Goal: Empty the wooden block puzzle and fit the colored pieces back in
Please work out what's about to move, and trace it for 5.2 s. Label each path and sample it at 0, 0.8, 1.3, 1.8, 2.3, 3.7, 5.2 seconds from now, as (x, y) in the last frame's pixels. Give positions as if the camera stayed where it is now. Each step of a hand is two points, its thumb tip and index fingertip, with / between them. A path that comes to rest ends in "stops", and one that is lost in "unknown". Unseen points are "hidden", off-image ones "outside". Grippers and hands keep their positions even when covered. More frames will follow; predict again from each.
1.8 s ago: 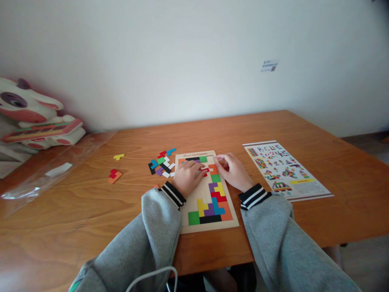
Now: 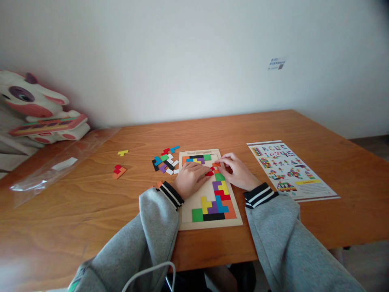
red Z-shaped puzzle piece: (117, 169) (117, 169) (117, 169) (119, 170) (139, 170) (186, 176) (202, 167)
orange U-shaped puzzle piece: (120, 173) (120, 173) (120, 173) (122, 172) (141, 174) (177, 177) (189, 201)
left hand: (210, 176)/(212, 172) (210, 179)/(217, 172) (206, 178)/(215, 174) (128, 165)/(122, 159) (149, 173)/(145, 164) (187, 180)/(185, 167) (186, 200)/(194, 198)
right hand: (219, 167)/(215, 164) (220, 166)/(214, 163) (219, 165)/(215, 164) (218, 164)/(215, 164) (218, 165)/(216, 164) (195, 172)/(193, 165) (205, 168)/(204, 166)

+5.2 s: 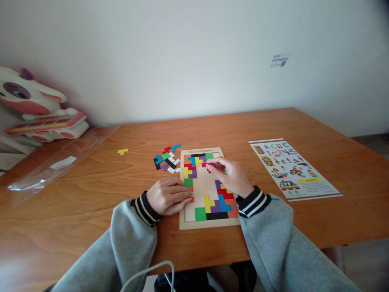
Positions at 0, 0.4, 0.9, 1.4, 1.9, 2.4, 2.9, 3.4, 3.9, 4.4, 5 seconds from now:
red Z-shaped puzzle piece: (205, 165) (215, 154) (218, 153) (219, 156) (217, 156) (208, 158) (214, 151) (199, 184) (196, 191) (196, 191) (193, 191)
left hand: (188, 199)/(196, 197) (189, 196)/(197, 188) (192, 196)/(197, 180) (190, 189)/(195, 178) (189, 186)/(193, 178) (188, 185)/(193, 180) (187, 185)/(194, 181) (186, 184)/(193, 180) (189, 192)/(196, 186) (186, 190)/(196, 185) (184, 187)/(191, 180)
right hand: (208, 166)/(206, 164) (216, 156)/(216, 153) (218, 154)/(219, 152) (219, 155)/(223, 145) (219, 156)/(220, 152) (212, 163)/(209, 156) (218, 155)/(216, 151) (203, 180)/(199, 181) (196, 192)/(194, 189) (197, 194)/(195, 188) (193, 197)/(193, 190)

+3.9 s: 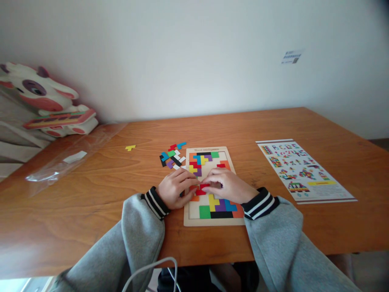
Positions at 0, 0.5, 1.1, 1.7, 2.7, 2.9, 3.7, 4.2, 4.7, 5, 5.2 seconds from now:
left hand: (195, 189)/(202, 184) (192, 187)/(202, 183) (189, 184)/(197, 178) (189, 197)/(206, 192) (194, 194)/(202, 191) (193, 193)/(202, 191) (187, 181)/(198, 175) (183, 176)/(192, 171) (170, 161)/(170, 154) (175, 169)/(176, 160) (177, 171)/(178, 162)
right hand: (202, 190)/(199, 187) (202, 192)/(200, 186) (199, 195)/(198, 188) (210, 207)/(204, 202) (209, 237)/(200, 218) (209, 238)/(201, 221) (221, 214)/(220, 190) (221, 208)/(225, 182) stops

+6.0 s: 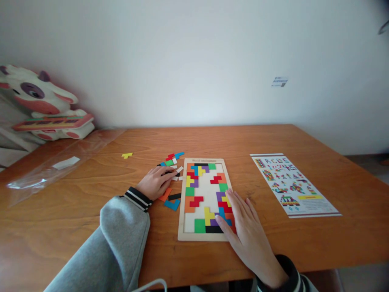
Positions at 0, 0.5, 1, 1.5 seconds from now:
wooden puzzle tray: (207, 195) (206, 196) (212, 196) (216, 194)
left hand: (170, 179)/(179, 174) (169, 177)/(175, 173) (175, 184)/(172, 164) (176, 215)/(181, 172)
right hand: (219, 219)/(226, 194) (220, 219)/(229, 192) (228, 221)/(235, 194) (232, 221)/(238, 193)

